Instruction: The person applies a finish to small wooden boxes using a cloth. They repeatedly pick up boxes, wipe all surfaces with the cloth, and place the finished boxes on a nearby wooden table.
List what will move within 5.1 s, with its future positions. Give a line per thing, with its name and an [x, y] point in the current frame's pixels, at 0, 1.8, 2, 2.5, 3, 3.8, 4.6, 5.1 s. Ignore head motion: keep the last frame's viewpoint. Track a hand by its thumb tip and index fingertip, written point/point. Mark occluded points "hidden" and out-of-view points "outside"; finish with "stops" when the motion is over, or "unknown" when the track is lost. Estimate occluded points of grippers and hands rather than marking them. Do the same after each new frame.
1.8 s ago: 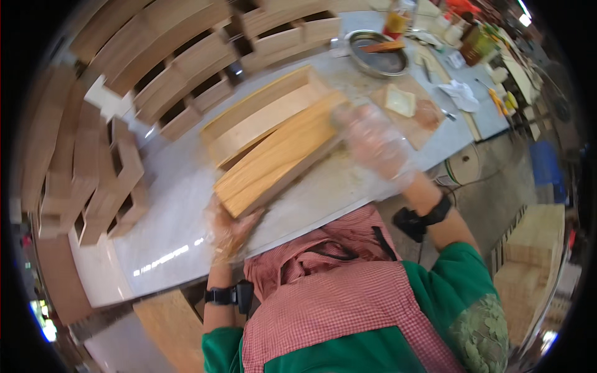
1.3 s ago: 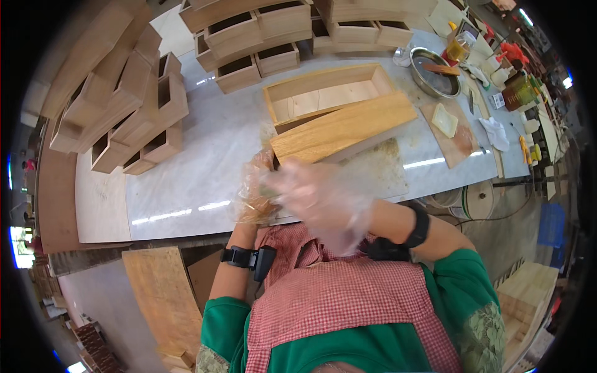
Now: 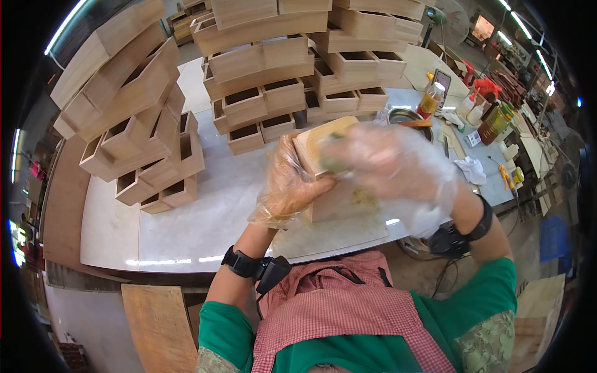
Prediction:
long wooden box: [326, 159] [327, 160] [331, 157] [327, 158] [347, 193] [318, 213] [329, 198] [330, 198]
small green cloth: [332, 152] [352, 137] [386, 126] [368, 129] [430, 136] [416, 130] [349, 176] [372, 161]
left hand: [338, 176]/[310, 135] [330, 189]/[306, 143] [330, 188]/[305, 142] [327, 189]/[306, 145] [358, 208]/[346, 175] [279, 251]/[247, 198] [306, 229]/[296, 207] [309, 229]/[297, 207]
right hand: [347, 166]/[330, 151] [365, 158]/[347, 142] [390, 143]/[375, 124] [380, 141]/[367, 131] [429, 143]/[425, 138] [418, 141]/[416, 137] [346, 206]/[343, 198] [367, 172]/[365, 171]

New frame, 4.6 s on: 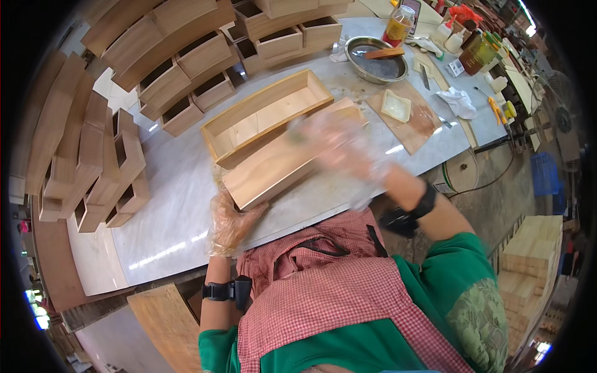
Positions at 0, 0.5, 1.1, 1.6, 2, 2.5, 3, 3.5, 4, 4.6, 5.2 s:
long wooden box: [285, 160] [285, 161] [288, 159] [290, 155] [293, 155] [302, 142] [299, 147] [302, 145] [300, 151] [254, 130] [284, 101]
small green cloth: [298, 133] [328, 106] [295, 129] [341, 124] [365, 107] [218, 184] [222, 179] [246, 189] [383, 106] [267, 81] [327, 45]
left hand: [266, 204]/[249, 181] [269, 203]/[251, 180] [265, 204]/[248, 180] [265, 204]/[246, 180] [266, 207]/[244, 182] [257, 206]/[239, 182] [271, 203]/[249, 175] [271, 200]/[248, 170] [267, 205]/[238, 172] [269, 161]/[204, 90] [304, 116]/[268, 74]
right hand: [303, 171]/[297, 161] [324, 121]/[323, 120] [309, 148]/[303, 139] [348, 149]/[341, 133] [374, 122]/[362, 109] [244, 201]/[239, 193] [245, 186]/[217, 179] [273, 213]/[254, 207] [388, 117]/[380, 101] [307, 93]/[259, 62] [344, 55]/[317, 41]

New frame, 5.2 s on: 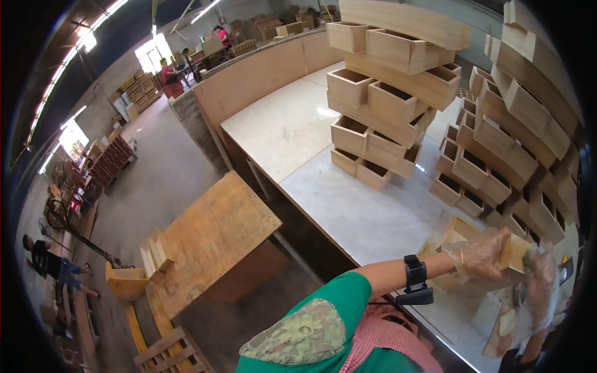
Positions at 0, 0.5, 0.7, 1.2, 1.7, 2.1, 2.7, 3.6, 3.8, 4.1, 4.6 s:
long wooden box: [499, 261] [499, 257] [496, 267] [497, 260] [498, 262] [499, 265] [500, 264] [492, 257] [482, 253] [457, 278] [438, 287]
small green cloth: [532, 259] [517, 256] [517, 233] [512, 253] [522, 261] [529, 242] [535, 247] [530, 278] [504, 308] [468, 316] [473, 310]
left hand: [497, 277]/[508, 242] [491, 280]/[502, 240] [492, 283]/[503, 243] [489, 281]/[501, 239] [489, 281]/[500, 237] [489, 283]/[499, 238] [491, 278]/[497, 238] [483, 263]/[490, 224] [476, 243]/[472, 214] [431, 253]/[429, 247] [401, 285]/[423, 238]
right hand: [530, 270]/[532, 253] [514, 276]/[517, 258] [517, 252]/[517, 229] [510, 277]/[514, 258] [516, 281]/[519, 261] [528, 252]/[533, 243] [529, 267]/[529, 250] [515, 298]/[532, 278] [491, 319]/[500, 301] [458, 324]/[469, 313] [469, 319]/[479, 308]

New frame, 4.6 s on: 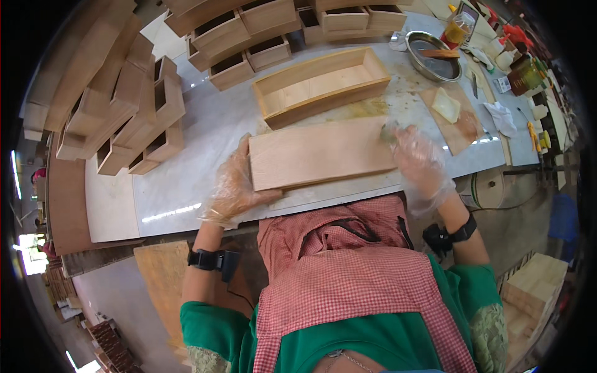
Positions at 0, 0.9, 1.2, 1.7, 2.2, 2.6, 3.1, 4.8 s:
long wooden box: [322, 154] [350, 136] [340, 145] [346, 143] [341, 144] [342, 144] [346, 139] [343, 144]
small green cloth: [389, 134] [278, 148] [361, 96] [296, 120] [404, 107] [377, 132] [308, 171] [405, 97]
left hand: [282, 194]/[253, 136] [312, 191]/[281, 137] [313, 191]/[280, 138] [314, 190]/[282, 138] [313, 190]/[280, 137] [311, 190]/[279, 137] [304, 182]/[278, 137] [308, 193]/[277, 142]
right hand: [395, 146]/[394, 128] [307, 154]/[291, 139] [354, 126]/[347, 110] [300, 140]/[287, 126] [402, 126]/[394, 107] [378, 157]/[363, 143] [325, 188]/[318, 179] [409, 115]/[405, 103]

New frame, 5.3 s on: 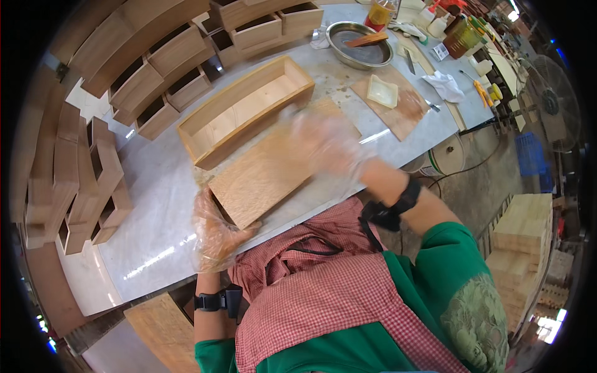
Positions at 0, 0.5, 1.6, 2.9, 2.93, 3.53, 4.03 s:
long wooden box: [282, 165] [283, 165] [291, 193] outside outside outside outside
small green cloth: [290, 118] [362, 116] [372, 151] [199, 300] [197, 297] [196, 308] [197, 316]
left hand: [261, 223]/[217, 182] [262, 223]/[213, 180] [247, 249]/[231, 231] outside outside outside outside
right hand: [305, 150]/[298, 141] [371, 131]/[360, 115] [385, 167]/[372, 146] [194, 305]/[194, 293] [194, 303]/[194, 291] [192, 310]/[197, 305] [192, 315]/[198, 315]

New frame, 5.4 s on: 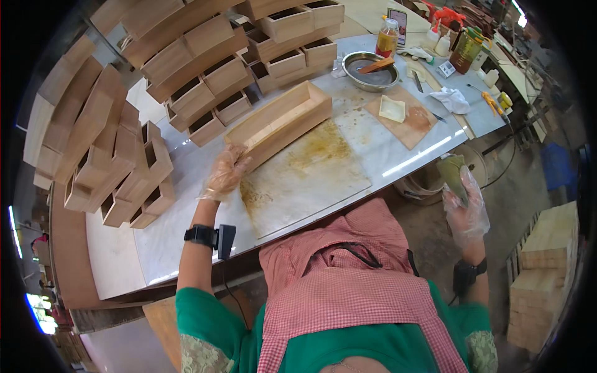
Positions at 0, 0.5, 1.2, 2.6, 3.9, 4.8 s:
long wooden box: [279, 126] [285, 149] stops
small green cloth: [452, 173] [347, 111] [298, 124] [352, 90] [263, 179] [274, 169]
left hand: [250, 159]/[246, 152] [269, 199]/[253, 175] [281, 202]/[253, 181] [278, 202]/[249, 181] [284, 197]/[258, 175] [281, 197]/[255, 176]
right hand: [450, 192]/[458, 168] [346, 133]/[337, 116] [301, 141]/[301, 138] [351, 103]/[348, 96] [278, 193]/[255, 183] [293, 173]/[270, 158]

